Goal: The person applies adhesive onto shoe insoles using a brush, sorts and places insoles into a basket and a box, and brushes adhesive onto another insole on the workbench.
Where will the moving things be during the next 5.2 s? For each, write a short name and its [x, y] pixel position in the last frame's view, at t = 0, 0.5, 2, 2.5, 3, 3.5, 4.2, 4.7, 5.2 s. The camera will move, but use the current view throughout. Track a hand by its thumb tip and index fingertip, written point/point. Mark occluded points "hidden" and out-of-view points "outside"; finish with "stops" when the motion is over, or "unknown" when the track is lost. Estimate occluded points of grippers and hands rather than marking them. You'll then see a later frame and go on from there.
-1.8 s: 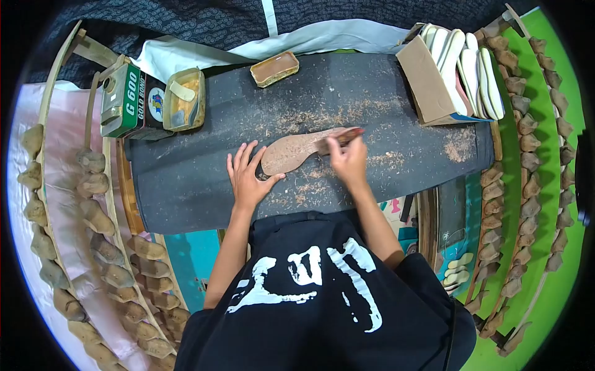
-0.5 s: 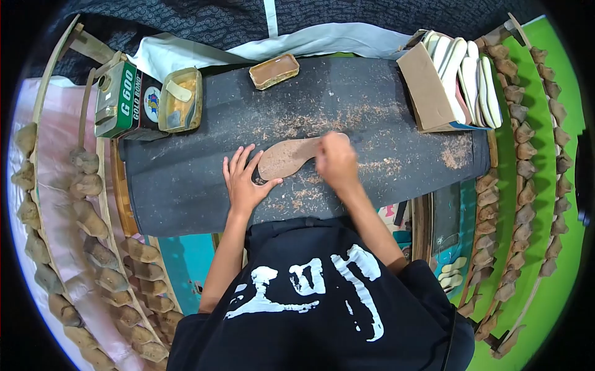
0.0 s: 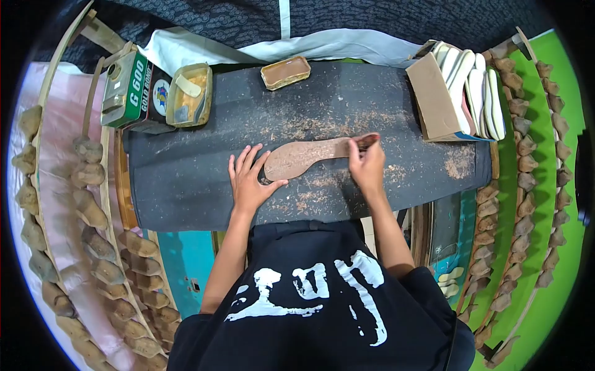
glue brush with reddish handle: [358, 144] [324, 153] [276, 157] [336, 148] [346, 142] [307, 141] [308, 66] stops
right hand: [351, 141]/[357, 141] [311, 156]/[319, 151] [273, 152]/[282, 148] [338, 145]/[340, 141] [339, 138]/[346, 137] [294, 144]/[299, 141] [300, 69]/[311, 62] [350, 135]/[354, 117] [357, 164]/[357, 152]

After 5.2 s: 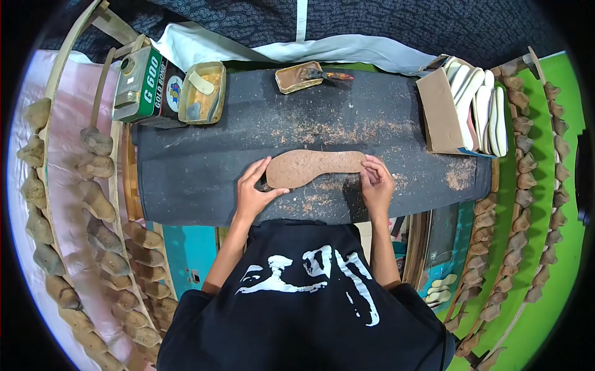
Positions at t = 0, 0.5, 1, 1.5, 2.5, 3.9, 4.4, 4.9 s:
brown and white insole: [315, 164] [306, 173] [280, 211] [316, 278] [271, 326] [225, 314] [228, 312] [231, 307]
left hand: [284, 190]/[270, 155] [260, 187]/[256, 182] [233, 219]/[232, 214] [294, 295]/[284, 290] [259, 332]/[253, 328] [233, 314]/[235, 307] [242, 307]/[236, 304] [243, 307]/[240, 302]
right hand: [362, 172]/[364, 160] [363, 186]/[366, 178] [333, 202]/[333, 187] [349, 251]/[341, 241] [296, 313]/[293, 308] [215, 306]/[213, 309] [226, 304]/[222, 305] [243, 297]/[236, 295]

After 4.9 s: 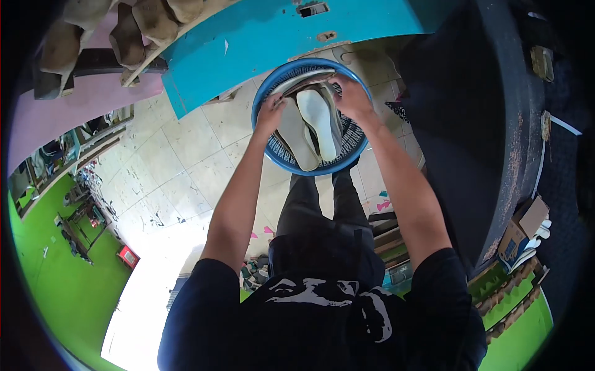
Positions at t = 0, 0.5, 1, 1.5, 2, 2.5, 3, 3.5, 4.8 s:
brown and white insole: [302, 79] [353, 108] hidden hidden hidden hidden hidden hidden hidden
brown and white insole: [536, 231] [536, 231] [536, 231] [536, 231] [536, 231] [535, 233] [546, 224] [547, 195] [531, 148]
left hand: [285, 100]/[282, 92] [401, 159]/[404, 143] [484, 233]/[489, 223] [514, 241]/[517, 238] [541, 240]/[543, 240] [540, 235]/[544, 230] [553, 224]/[554, 219] [542, 181]/[543, 173] [530, 129]/[536, 122]
right hand: [334, 93]/[330, 80] [412, 170]/[422, 154] [485, 240]/[491, 233] [508, 245]/[510, 243] [530, 252]/[533, 253] [529, 237]/[534, 237] [532, 243]/[534, 246] [550, 194]/[553, 193] [529, 165]/[531, 166]

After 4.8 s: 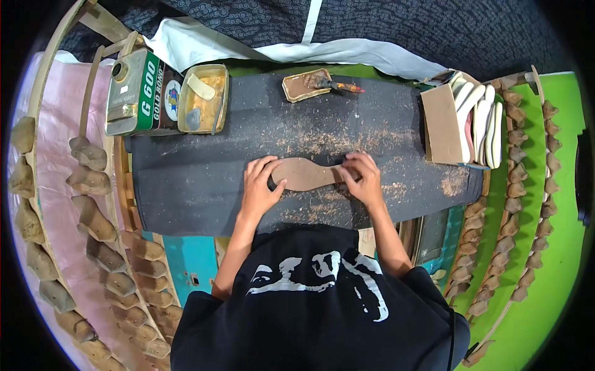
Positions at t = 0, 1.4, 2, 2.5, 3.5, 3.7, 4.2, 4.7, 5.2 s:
glue brush with reddish handle: [337, 85] [316, 180] [367, 163] [319, 175] [346, 170] [325, 186] [326, 206] [319, 186] [316, 181]
brown and white insole: [316, 175] [328, 189] stops
left hand: [286, 181]/[280, 161] [304, 195]/[283, 168] [304, 198]/[282, 170] [298, 197]/[282, 171] [299, 200]/[285, 173] [297, 199]/[285, 172] [298, 201]/[290, 172] [297, 202]/[289, 171] [296, 201]/[288, 176]
right hand: [343, 172]/[346, 165] [306, 181]/[311, 178] [370, 160]/[373, 161] [312, 180]/[313, 178] [348, 170]/[351, 170] [323, 184]/[326, 184] [319, 205]/[321, 202] [310, 188]/[315, 185] [309, 182]/[315, 181]

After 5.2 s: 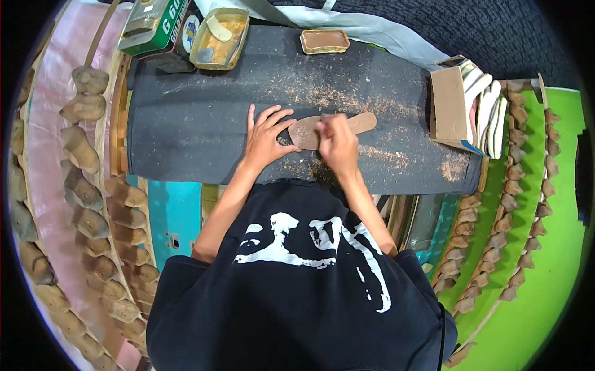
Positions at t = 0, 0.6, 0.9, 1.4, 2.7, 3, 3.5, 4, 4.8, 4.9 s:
glue brush with reddish handle: [324, 128] [303, 132] [302, 121] [298, 113] [307, 117] [358, 112] [391, 114] [402, 110] [376, 113] [383, 113]
right hand: [318, 126]/[323, 125] [298, 135]/[304, 129] [295, 125]/[299, 120] [288, 120]/[296, 111] [300, 118]/[305, 114] [354, 100]/[359, 102] [392, 107]/[396, 109] [400, 103]/[405, 104] [375, 106]/[382, 106] [384, 106]/[389, 108]

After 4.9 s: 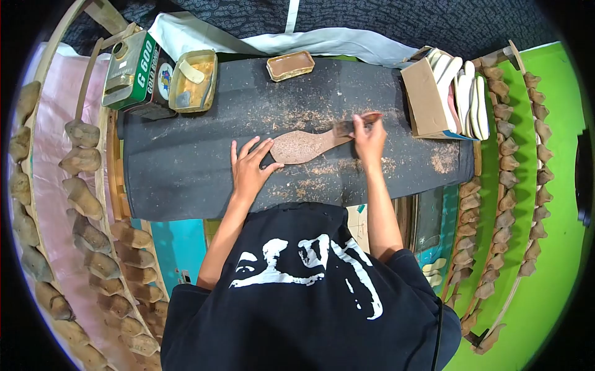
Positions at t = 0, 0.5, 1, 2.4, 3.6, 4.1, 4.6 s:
glue brush with reddish handle: [357, 123] [318, 149] [372, 138] [400, 132] [349, 142] [337, 144] [343, 113]
right hand: [356, 116]/[362, 117] [309, 146]/[316, 146] [366, 132]/[372, 135] [400, 124]/[405, 128] [342, 140]/[347, 140] [333, 139]/[338, 138] [345, 106]/[351, 106]

